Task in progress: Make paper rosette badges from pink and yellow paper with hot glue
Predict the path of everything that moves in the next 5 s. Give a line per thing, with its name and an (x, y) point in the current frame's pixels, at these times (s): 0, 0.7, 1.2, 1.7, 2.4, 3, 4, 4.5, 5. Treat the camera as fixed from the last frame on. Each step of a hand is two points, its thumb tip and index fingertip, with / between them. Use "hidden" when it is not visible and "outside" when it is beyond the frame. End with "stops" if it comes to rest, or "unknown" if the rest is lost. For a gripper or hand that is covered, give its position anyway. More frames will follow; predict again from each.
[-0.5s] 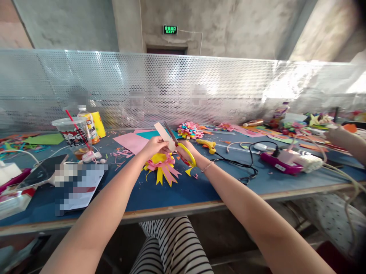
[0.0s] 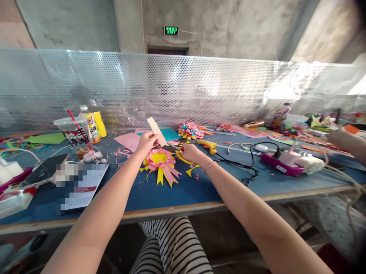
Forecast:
cream paper strip: (157, 132) (151, 136) (152, 135) (154, 136) (153, 136) (152, 136) (155, 135) (161, 137) (166, 136)
yellow hot glue gun: (208, 145) (207, 145) (206, 145) (201, 133) (182, 133) (182, 132) (186, 135) (187, 135) (202, 149)
left hand: (160, 134)/(158, 138) (151, 137)/(151, 140) (154, 136)/(153, 136) (155, 137)/(154, 137) (154, 137)/(154, 138) (153, 137)/(153, 138) (158, 136)/(156, 136) (162, 139)/(160, 139) (169, 141)/(166, 141)
right hand: (178, 152)/(181, 152) (194, 143)/(194, 141) (208, 149)/(208, 148) (204, 139)/(202, 136) (185, 142)/(190, 132) (186, 141)/(189, 132) (188, 144)/(193, 136) (186, 141)/(184, 133) (173, 144)/(172, 145)

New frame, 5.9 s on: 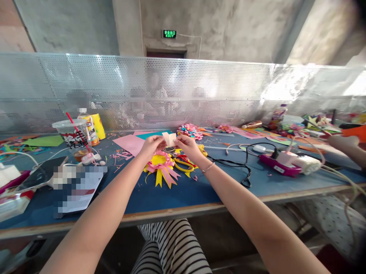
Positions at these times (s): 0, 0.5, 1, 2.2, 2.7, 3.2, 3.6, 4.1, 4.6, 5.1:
cream paper strip: (169, 139) (171, 142) (172, 142) (173, 148) (174, 145) (177, 137) (181, 138) (172, 146) stops
left hand: (167, 136)/(164, 139) (170, 141)/(171, 141) (172, 142)/(172, 142) (175, 143)/(174, 147) (174, 142)/(172, 144) (170, 141)/(167, 142) (170, 142)/(166, 141) (174, 145)/(167, 143) stops
right hand: (174, 140)/(174, 143) (173, 142)/(174, 146) (173, 141)/(176, 146) (172, 141)/(175, 143) (174, 140)/(177, 141) (180, 139)/(181, 135) (186, 138)/(187, 134) (176, 143)/(175, 138) (175, 142)/(176, 138) (177, 140)/(179, 137)

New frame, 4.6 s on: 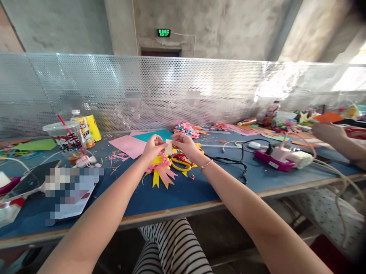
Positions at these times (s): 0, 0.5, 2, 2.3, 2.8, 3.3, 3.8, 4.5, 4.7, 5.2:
cream paper strip: (169, 147) (168, 145) (145, 141) stops
left hand: (168, 144)/(161, 141) (168, 145)/(163, 141) (146, 141)/(141, 141) (145, 143)/(141, 143) stops
right hand: (171, 142)/(172, 138) (173, 140)/(175, 136) (179, 141)/(181, 141) (178, 143)/(180, 139) (179, 139)/(181, 141) (177, 141)/(182, 143) (177, 141)/(179, 142) stops

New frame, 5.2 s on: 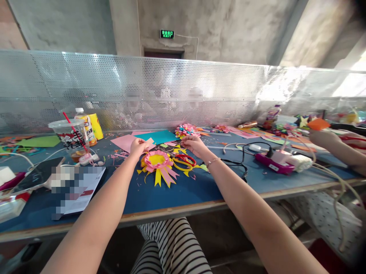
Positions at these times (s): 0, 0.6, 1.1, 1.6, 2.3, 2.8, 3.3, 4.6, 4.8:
yellow hot glue gun: hidden hidden hidden hidden hidden (196, 147) (193, 141) (178, 137) (178, 136)
right hand: (181, 141)/(183, 140) (181, 141)/(184, 140) (180, 140)/(180, 140) (183, 142)/(182, 141) (179, 146)/(180, 144) (193, 148)/(201, 150) (194, 145)/(191, 145) (180, 144)/(183, 140) (181, 144)/(183, 140)

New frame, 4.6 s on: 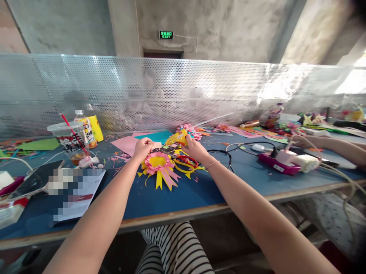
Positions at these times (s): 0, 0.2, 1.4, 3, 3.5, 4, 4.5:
cream paper strip: (155, 145) (155, 145) (157, 140) (174, 141) (176, 141) (180, 140) (183, 138)
yellow hot glue gun: (178, 138) (178, 137) (186, 148) hidden hidden hidden hidden
pink and yellow paper rosette: (158, 162) (158, 162) (158, 162) (159, 154) (160, 148) (162, 146) (157, 136)
left hand: (155, 142)/(151, 145) (155, 143)/(152, 145) (156, 140)/(153, 141) (154, 150)/(150, 142) (156, 145)/(152, 135) (155, 142)/(155, 131) (148, 136)/(147, 127)
right hand: (181, 145)/(184, 141) (182, 145)/(183, 141) (184, 149)/(186, 144) (176, 146)/(175, 146) (176, 145)/(178, 146) (180, 144)/(181, 145) (183, 140)/(181, 137)

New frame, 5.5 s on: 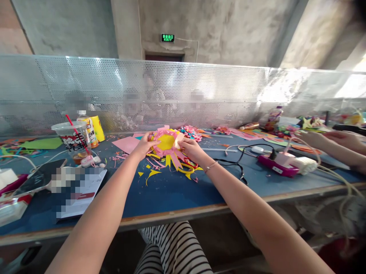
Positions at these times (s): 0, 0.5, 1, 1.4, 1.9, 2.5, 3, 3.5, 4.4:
cream paper strip: (178, 140) (182, 138) (189, 134) (166, 152) (169, 152) hidden hidden hidden hidden
pink and yellow paper rosette: (166, 142) (166, 143) (161, 138) (151, 127) (165, 134) (166, 135) stops
left hand: (161, 142)/(156, 133) (158, 144)/(156, 135) (157, 142)/(152, 137) (149, 134)/(147, 131) (162, 140)/(158, 136) (164, 140)/(159, 137) stops
right hand: (178, 143)/(179, 145) (180, 140)/(183, 144) (186, 137)/(188, 142) (167, 154)/(168, 157) (169, 149)/(167, 150) (168, 149)/(171, 151) (173, 150)/(172, 147) (173, 150)/(172, 145) (173, 148)/(170, 143)

